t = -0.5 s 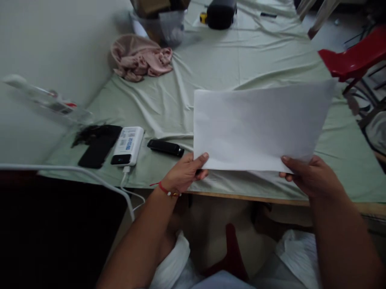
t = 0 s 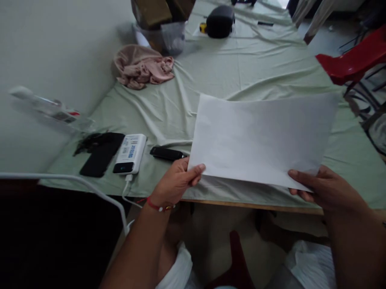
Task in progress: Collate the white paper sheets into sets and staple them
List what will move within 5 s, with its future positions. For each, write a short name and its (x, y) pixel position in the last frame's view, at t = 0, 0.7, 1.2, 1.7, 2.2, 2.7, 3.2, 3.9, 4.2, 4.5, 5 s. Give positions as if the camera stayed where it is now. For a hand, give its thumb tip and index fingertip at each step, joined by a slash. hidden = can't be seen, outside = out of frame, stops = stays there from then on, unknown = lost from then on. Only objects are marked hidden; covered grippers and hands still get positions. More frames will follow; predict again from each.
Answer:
stack of white paper sheets: (259, 140) (236, 144) (232, 139) (255, 132) (265, 139) (270, 134) (274, 134) (275, 129) (274, 121) (273, 118) (270, 129)
left hand: (218, 164)/(197, 174) (170, 146)/(171, 135) (174, 149)/(174, 137) (185, 142)/(187, 135) (230, 143)/(213, 155) (234, 137)/(220, 153) (237, 136)/(221, 152) (220, 130)/(217, 142) (225, 126)/(212, 138) (230, 135)/(220, 132) (225, 144)/(213, 138)
right hand: (283, 174)/(296, 187) (250, 167)/(263, 179) (246, 166)/(257, 173) (280, 156)/(286, 156) (291, 150)/(299, 153) (295, 146)/(302, 149) (297, 147)/(303, 150) (298, 149)/(309, 151) (295, 144)/(303, 147) (297, 145)/(305, 142) unknown

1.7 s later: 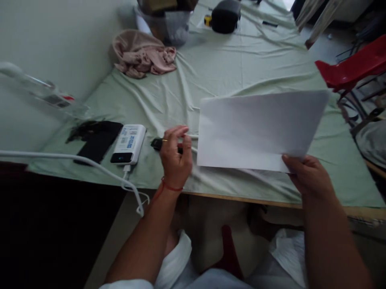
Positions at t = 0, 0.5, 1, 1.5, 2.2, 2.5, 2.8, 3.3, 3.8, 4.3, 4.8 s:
stack of white paper sheets: (255, 131) (264, 138) (268, 134) (273, 134) (273, 129) (274, 121) (273, 118) (270, 128) (262, 141) (267, 129) (259, 128)
left hand: (188, 135)/(189, 129) (231, 140)/(214, 150) (236, 133)/(220, 149) (238, 133)/(222, 148) (222, 126)/(218, 138) (227, 123)/(213, 134) (232, 131)/(222, 128) (226, 140)/(214, 134) unknown
right hand: (277, 155)/(282, 155) (287, 150)/(294, 154) (291, 147)/(296, 150) (292, 148)/(298, 151) (293, 150)/(303, 152) (291, 145)/(298, 148) (293, 146)/(300, 144) unknown

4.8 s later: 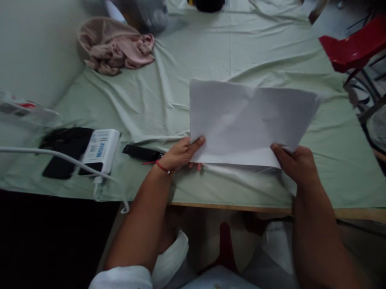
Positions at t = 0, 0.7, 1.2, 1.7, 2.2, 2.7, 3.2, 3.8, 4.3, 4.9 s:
stack of white paper sheets: (246, 124) (248, 126) (253, 130) (266, 128) (225, 144) (217, 142) (218, 141) (241, 134) (249, 139) (258, 138)
left hand: (218, 139)/(206, 152) (221, 156)/(204, 157) (217, 164)/(196, 161) (186, 137)/(180, 141) (124, 134)/(128, 130) (147, 137)/(147, 126) (159, 132)/(159, 119) (152, 130)/(154, 124) (207, 143)/(192, 147) (219, 138)/(201, 152)
right hand: (267, 146)/(277, 156) (272, 152)/(279, 157) (269, 166)/(282, 170) (276, 161)/(289, 172) (238, 169)/(252, 178) (226, 166)/(241, 172) (225, 167)/(239, 171) (259, 152)/(268, 158) (278, 154)/(283, 151) (289, 151)/(294, 151)

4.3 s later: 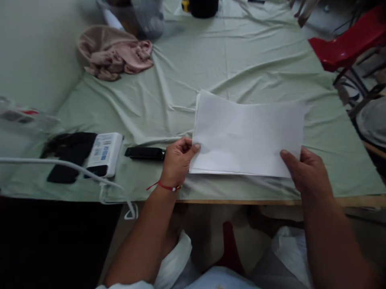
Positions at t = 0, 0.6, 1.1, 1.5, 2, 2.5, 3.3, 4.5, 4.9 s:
stack of white paper sheets: (247, 136) (256, 135) (259, 129) (258, 127) (256, 110) (260, 110) (253, 149) (253, 106) (257, 113)
left hand: (208, 142)/(194, 147) (220, 137)/(202, 152) (217, 136)/(202, 154) (212, 135)/(198, 153) (210, 122)/(201, 129) (206, 133)/(197, 133) (214, 149)/(213, 146) (212, 127)/(212, 137) (227, 152)/(216, 147)
right hand: (276, 149)/(280, 147) (285, 146)/(290, 147) (287, 143)/(294, 146) (286, 143)/(294, 148) (280, 135)/(286, 138) (278, 143)/(291, 134) (272, 150)/(281, 145) (277, 138)/(289, 137) (286, 132)/(292, 140)

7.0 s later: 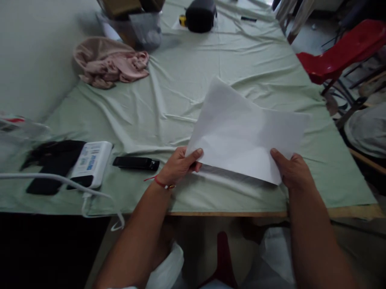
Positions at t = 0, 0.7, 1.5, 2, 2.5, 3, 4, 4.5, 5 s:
stack of white paper sheets: (242, 136) (242, 150) (219, 141) (235, 134) (243, 138) (238, 136) (225, 131) (210, 143) (207, 142)
black stapler: (136, 163) (136, 163) (136, 163) (136, 163) (136, 163) (136, 163) (136, 163) (142, 162) (143, 159)
left hand: (212, 148)/(196, 168) (212, 150)/(207, 151) (200, 149)/(192, 141) (200, 145)/(192, 146) (219, 177)/(203, 170) (213, 175)/(199, 169) (150, 165)/(144, 168) (141, 159)/(147, 151) (154, 161)/(154, 150)
right hand: (268, 147)/(272, 149) (268, 156)/(271, 157) (273, 148)/(271, 150) (264, 161)/(270, 161) (275, 160)/(280, 160) (268, 164)/(275, 163) (241, 167)/(257, 169) (222, 170)/(239, 169) (218, 168)/(234, 166)

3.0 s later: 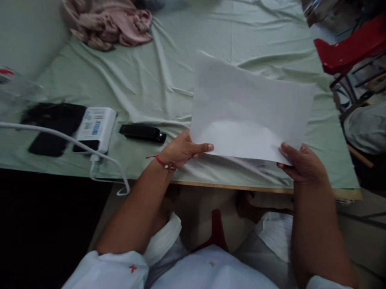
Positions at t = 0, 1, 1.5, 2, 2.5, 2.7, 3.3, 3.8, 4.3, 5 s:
stack of white paper sheets: (249, 114) (234, 109) (218, 121) (214, 120) (234, 117) (250, 115) (253, 125) (253, 118) (256, 123) (260, 97)
left hand: (221, 149)/(206, 144) (158, 134)/(152, 137) (146, 131)/(152, 123) (159, 135)/(158, 124) (153, 123)/(155, 119) (177, 123)/(178, 123) (217, 135)/(200, 144) (218, 131)/(199, 144) (201, 108)/(200, 133) (214, 110)/(206, 112)
right hand: (273, 144)/(278, 146) (248, 144)/(261, 149) (229, 146)/(243, 148) (224, 144)/(238, 146) (251, 137)/(259, 137) (264, 139)/(273, 139) (274, 140)/(283, 143) (277, 134)/(284, 140) (278, 135)/(285, 142) (276, 135)/(284, 131)

